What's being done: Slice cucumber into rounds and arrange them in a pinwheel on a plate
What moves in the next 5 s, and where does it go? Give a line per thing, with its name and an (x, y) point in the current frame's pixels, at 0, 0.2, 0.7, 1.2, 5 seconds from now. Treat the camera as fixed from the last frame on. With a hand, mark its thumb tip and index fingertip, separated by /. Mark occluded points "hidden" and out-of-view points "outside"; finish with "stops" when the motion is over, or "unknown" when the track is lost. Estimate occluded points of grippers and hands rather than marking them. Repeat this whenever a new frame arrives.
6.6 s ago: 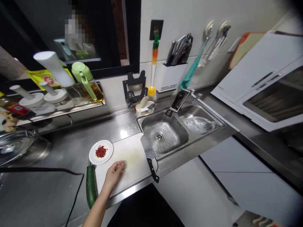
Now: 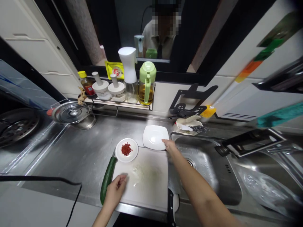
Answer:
green cucumber: (107, 180) (107, 180) (108, 173) (136, 189) (146, 185)
black-handled kitchen knife: (171, 190) (171, 190) (171, 190) (171, 182) (172, 191)
left hand: (127, 178)/(127, 176) (120, 176)/(120, 174) (113, 167)/(109, 163) (142, 188)/(143, 181) (148, 184)/(151, 174)
right hand: (164, 136)/(164, 137) (164, 137)/(166, 139) (164, 141)/(168, 140) (167, 194)/(168, 185) unknown

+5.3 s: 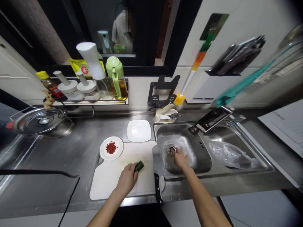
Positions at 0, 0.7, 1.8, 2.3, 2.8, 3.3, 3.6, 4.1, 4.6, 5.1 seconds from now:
green cucumber: (132, 172) (125, 176) stops
black-handled kitchen knife: (157, 173) (161, 167) (146, 167) (149, 175) (150, 176) (150, 175) (149, 173) (146, 171) (144, 167) (146, 168)
right hand: (172, 154)/(169, 149) (163, 179)/(160, 167) (153, 176)/(147, 172) (161, 187)/(151, 177) (162, 186)/(152, 178) (162, 184)/(153, 178) (160, 182)/(152, 179) (156, 178)/(149, 176) (151, 173)/(146, 173) (155, 177)/(149, 172)

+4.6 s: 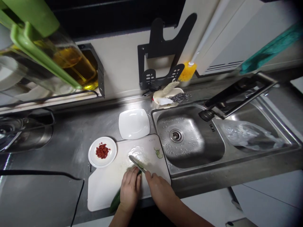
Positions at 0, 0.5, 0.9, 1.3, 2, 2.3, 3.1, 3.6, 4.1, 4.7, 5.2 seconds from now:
black-handled kitchen knife: (145, 171) (148, 171) (154, 181) (154, 182) (151, 178) (148, 174) (149, 171) (154, 184) (154, 184) (150, 179) (146, 173)
right hand: (154, 178)/(148, 177) (160, 182)/(151, 175) (171, 196)/(158, 186) (172, 197)/(158, 187) (164, 190)/(154, 183) (160, 185)/(151, 180) (161, 184)/(152, 174) (173, 200)/(158, 189) (172, 199)/(157, 189) (162, 191)/(154, 183) (157, 182)/(149, 179)

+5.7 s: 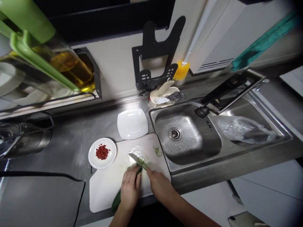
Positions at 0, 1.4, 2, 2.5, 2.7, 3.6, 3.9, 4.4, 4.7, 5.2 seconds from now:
black-handled kitchen knife: (145, 168) (152, 178) (147, 173) (144, 169) (145, 168) (153, 181) (153, 181) (150, 177) (147, 173) (144, 169)
right hand: (155, 176)/(148, 172) (166, 191)/(155, 182) (159, 181)/(151, 178) (152, 175)/(147, 174) (155, 176)/(148, 173) (167, 192)/(156, 184) (167, 193)/(156, 184) (163, 186)/(154, 182) (158, 180)/(151, 179) (151, 175)/(146, 176)

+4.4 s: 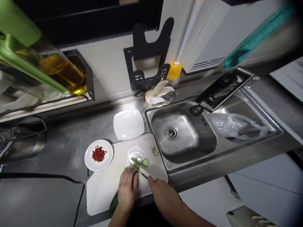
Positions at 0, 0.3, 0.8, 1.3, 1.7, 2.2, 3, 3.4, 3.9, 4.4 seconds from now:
black-handled kitchen knife: (147, 177) (144, 173) (141, 169) (147, 173) (150, 182) (150, 181) (143, 174) (140, 169) (145, 170) (151, 182)
right hand: (159, 185)/(151, 182) (154, 180)/(147, 179) (148, 175)/(144, 176) (159, 184)/(151, 176) (165, 193)/(154, 184) (164, 192)/(153, 183) (153, 180)/(147, 179) (148, 175)/(143, 175) (156, 179)/(148, 172) (166, 194)/(155, 185)

